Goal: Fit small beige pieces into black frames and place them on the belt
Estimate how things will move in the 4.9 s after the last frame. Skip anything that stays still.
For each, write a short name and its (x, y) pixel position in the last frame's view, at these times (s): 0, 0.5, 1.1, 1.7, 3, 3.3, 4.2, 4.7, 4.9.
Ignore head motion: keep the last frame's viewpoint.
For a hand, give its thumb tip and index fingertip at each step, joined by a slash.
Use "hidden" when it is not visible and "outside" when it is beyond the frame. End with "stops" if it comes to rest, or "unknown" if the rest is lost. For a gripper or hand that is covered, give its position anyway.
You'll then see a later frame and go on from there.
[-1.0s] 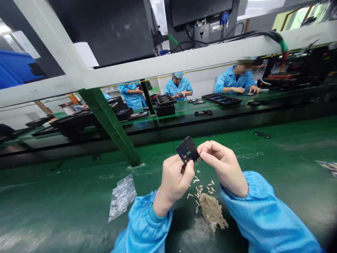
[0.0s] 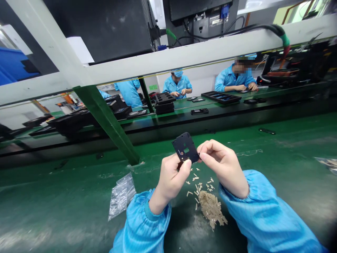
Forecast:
black plastic frame: (185, 148) (185, 149) (186, 151) (184, 154) (190, 152) (191, 153) (192, 154) (184, 151) (187, 154)
small amber and black adhesive strip: (199, 157) (201, 160) (199, 168) (198, 171) (201, 174) (202, 172) (203, 165) hidden hidden
left hand: (189, 160)/(189, 173) (189, 162)/(188, 176) (185, 161)/(190, 161) (184, 161)/(187, 163) (193, 161)/(196, 167) (194, 162)/(198, 168) (196, 163)/(193, 190) (190, 162)/(192, 169) (193, 167)/(193, 173)
right hand: (199, 152)/(204, 158) (199, 154)/(204, 160) (199, 161)/(205, 169) (197, 164)/(203, 171) (201, 163)/(205, 171) (203, 161)/(205, 169) (206, 164)/(202, 163) (211, 164)/(203, 172) (206, 164)/(209, 179)

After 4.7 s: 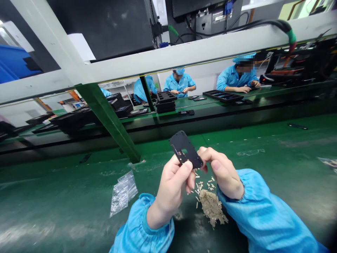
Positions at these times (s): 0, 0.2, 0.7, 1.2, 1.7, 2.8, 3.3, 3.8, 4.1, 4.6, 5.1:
black plastic frame: (185, 150) (187, 153) (189, 153) (192, 148) (195, 148) (195, 130) (201, 146) (196, 143) (198, 142) (200, 141) (214, 142)
small amber and black adhesive strip: hidden hidden hidden hidden hidden hidden hidden hidden hidden (180, 165) (186, 149)
left hand: (191, 161)/(193, 168) (194, 166)/(194, 172) (195, 163)/(197, 166) (195, 157)/(197, 166) (200, 162)/(199, 165) (197, 161)/(192, 146) (184, 152)/(184, 151) (181, 165)/(183, 163) (182, 163)/(182, 162) (181, 161)/(180, 162) (183, 150)/(184, 152)
right hand: (213, 163)/(204, 171) (207, 163)/(210, 178) (200, 165)/(210, 178) (195, 166)/(202, 178) (194, 167)/(199, 177) (203, 139)/(206, 146) (209, 147)/(209, 148) (201, 153)/(198, 147) (199, 153)/(198, 147) (199, 152)/(198, 147) (188, 150)/(188, 152)

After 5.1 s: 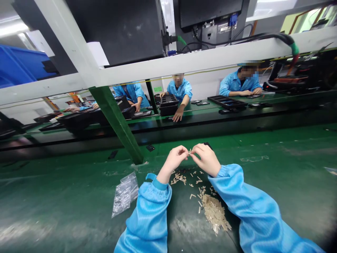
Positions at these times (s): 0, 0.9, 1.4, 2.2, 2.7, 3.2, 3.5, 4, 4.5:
left hand: (186, 154)/(187, 155) (189, 156)/(188, 158) (190, 159)/(190, 162) (189, 159)/(189, 161) stops
right hand: (191, 153)/(192, 155) (201, 156)/(201, 161) (195, 157)/(196, 161) stops

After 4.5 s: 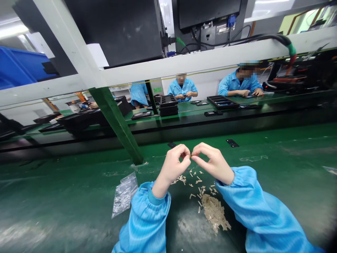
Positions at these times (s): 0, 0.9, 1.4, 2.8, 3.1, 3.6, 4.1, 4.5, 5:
black plastic frame: (119, 154) (119, 154) (119, 154) (119, 154) (119, 154) (119, 154) (119, 154) (119, 154) (160, 150)
left hand: (187, 157)/(188, 160) (187, 158)/(188, 160) (188, 158)/(189, 161) (185, 157)/(184, 159) (185, 156)/(185, 157) (193, 159)/(191, 160) (192, 159)/(192, 160) (186, 155)/(187, 157) (168, 156)/(165, 152)
right hand: (193, 156)/(196, 160) (195, 156)/(197, 161) (193, 156)/(194, 160) (195, 156)/(198, 161) (201, 155)/(206, 167) (199, 159)/(197, 163) (198, 158)/(196, 163) stops

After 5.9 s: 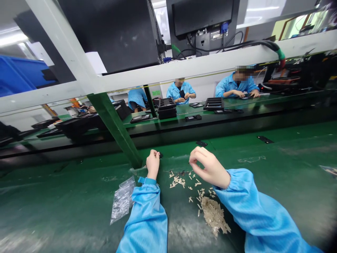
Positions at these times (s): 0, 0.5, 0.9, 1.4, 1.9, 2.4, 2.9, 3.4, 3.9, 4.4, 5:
black plastic frame: (160, 155) (160, 155) (159, 154) (160, 153) (164, 152) (162, 147) (170, 138) (190, 150) (191, 152) stops
small amber and black adhesive strip: (189, 163) (188, 165) (187, 165) (187, 166) (186, 166) (186, 166) (187, 165) (199, 157) (198, 157) (197, 158) (198, 160)
left hand: (157, 153)/(157, 154) (169, 159)/(166, 155) (164, 158)/(163, 158) (161, 157)/(161, 158) (163, 153)/(161, 151) (162, 149)/(161, 147) (174, 143)/(171, 138) (189, 158)/(188, 169) (191, 161)/(189, 173) stops
right hand: (193, 161)/(193, 166) (192, 162)/(191, 168) (192, 163)/(191, 168) (191, 164)/(191, 169) (190, 163)/(190, 169) (190, 164)/(190, 169) (191, 162)/(192, 167) (200, 154)/(206, 159) (200, 156)/(206, 162) (199, 158)/(204, 164) (198, 156)/(203, 160)

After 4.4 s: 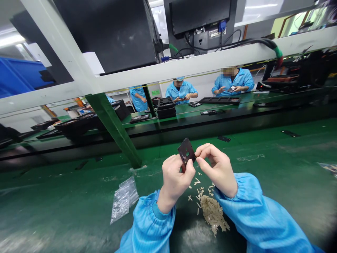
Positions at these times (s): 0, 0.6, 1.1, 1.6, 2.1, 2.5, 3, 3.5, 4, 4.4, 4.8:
black plastic frame: (186, 152) (188, 152) (189, 153) (189, 153) (187, 152) (186, 153) (187, 154) (187, 158) stops
small amber and black adhesive strip: (196, 157) (197, 159) (197, 160) (198, 161) (198, 161) (200, 163) (201, 165) (202, 174) (201, 175) (201, 175) (201, 179)
left hand: (189, 160)/(188, 173) (189, 160)/(188, 172) (189, 160)/(190, 169) (190, 161)/(193, 167) (190, 161)/(194, 168) (189, 161)/(190, 169) (189, 162)/(190, 172) (189, 163)/(190, 171) (190, 163)/(189, 170) (189, 164)/(189, 173) (190, 165)/(191, 173)
right hand: (198, 158)/(203, 163) (197, 155)/(201, 160) (196, 156)/(202, 160) (197, 157)/(202, 161) (196, 156)/(201, 161) (198, 159)/(202, 162) (199, 159)/(204, 164) (202, 167)/(207, 174) (203, 169)/(207, 177) (203, 168)/(208, 176) (204, 168)/(209, 175)

